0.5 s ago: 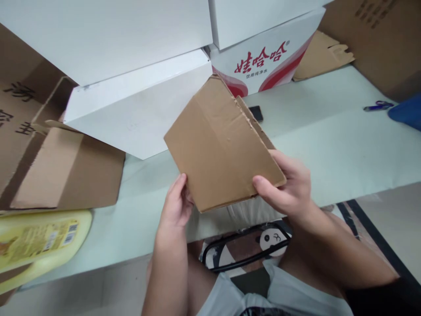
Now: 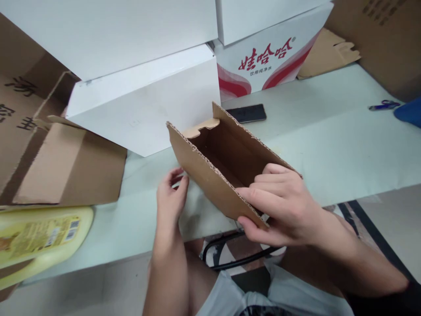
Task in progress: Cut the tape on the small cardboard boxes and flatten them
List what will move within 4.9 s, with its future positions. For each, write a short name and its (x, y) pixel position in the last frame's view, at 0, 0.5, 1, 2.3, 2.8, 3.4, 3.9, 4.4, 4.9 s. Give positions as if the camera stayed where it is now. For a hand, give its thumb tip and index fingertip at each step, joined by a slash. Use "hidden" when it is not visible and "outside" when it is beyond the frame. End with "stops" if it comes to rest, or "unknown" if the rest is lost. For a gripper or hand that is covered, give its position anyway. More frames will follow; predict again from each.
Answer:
small brown cardboard box: (227, 167) (215, 177) (216, 177) (215, 179) (213, 181) stops
left hand: (188, 177)/(186, 172) (166, 182)/(174, 183) (170, 181)/(169, 168) (179, 194)/(166, 165) (186, 189)/(178, 165) stops
right hand: (242, 210)/(238, 206) (239, 233)/(230, 217) (240, 230)/(229, 223) (239, 231)/(226, 231) (250, 242)/(237, 251) (259, 175)/(263, 173) (253, 172)/(250, 165) (251, 168)/(251, 166) (251, 164)/(253, 161)

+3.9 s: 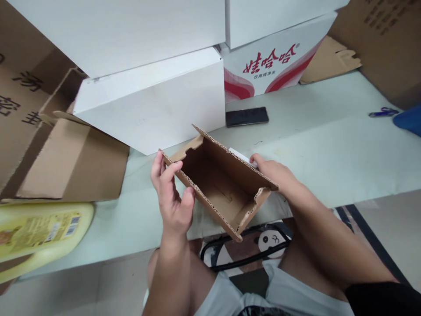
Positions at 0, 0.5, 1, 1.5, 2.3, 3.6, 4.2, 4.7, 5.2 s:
white utility knife: (246, 161) (246, 159) (247, 160) (247, 160) (251, 159) hidden hidden (234, 148) (236, 155)
right hand: (255, 173)/(251, 166) (253, 169)/(253, 167) (253, 165)/(254, 163) (254, 169)/(255, 166) (254, 165)/(256, 162) (246, 171)/(246, 172) (249, 169)/(249, 172) (242, 162)/(244, 174) unknown

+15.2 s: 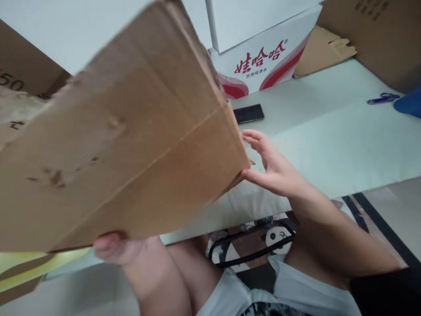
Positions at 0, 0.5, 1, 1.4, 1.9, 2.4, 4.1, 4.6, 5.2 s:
small brown cardboard box: hidden (185, 143) (178, 133) (173, 126) (199, 126) (288, 96) outside (329, 62) (329, 62)
small brown cardboard box: hidden (83, 170) (83, 170) (83, 170) (83, 170) (83, 170) (83, 170) (83, 170) (83, 187)
right hand: (237, 168)/(239, 133) (242, 205)/(219, 168) unknown

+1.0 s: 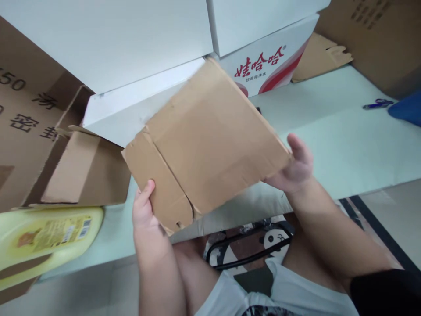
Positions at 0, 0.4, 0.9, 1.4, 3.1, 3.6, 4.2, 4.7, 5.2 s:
small brown cardboard box: (177, 134) (173, 128) (199, 128) (285, 101) (371, 2) (325, 68) stops
small brown cardboard box: (84, 169) (84, 169) (84, 169) (84, 169) (84, 169) (84, 169) (82, 187) (139, 199) (218, 174)

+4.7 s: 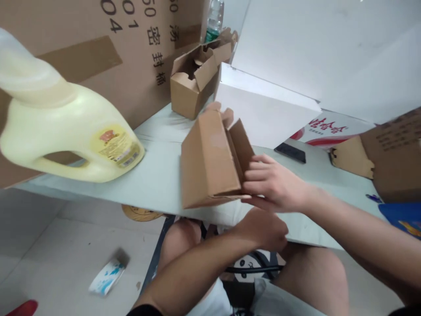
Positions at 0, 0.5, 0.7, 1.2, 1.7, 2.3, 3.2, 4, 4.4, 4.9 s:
small brown cardboard box: (216, 160) (291, 179) (285, 188) (263, 192) (260, 189) (265, 196) (260, 200) stops
white utility knife: (340, 181) (340, 181) (340, 181) (340, 181) (340, 181) (340, 181) (340, 181) (340, 181) (319, 184) outside
right hand: (240, 196)/(249, 197) (330, 215)/(327, 226) (320, 225)/(324, 237) (321, 226)/(321, 237) (306, 203)/(295, 193) (313, 203)/(299, 195) (288, 192)/(277, 184) (285, 189)/(278, 178) (290, 187)/(286, 188) (356, 180)/(336, 176)

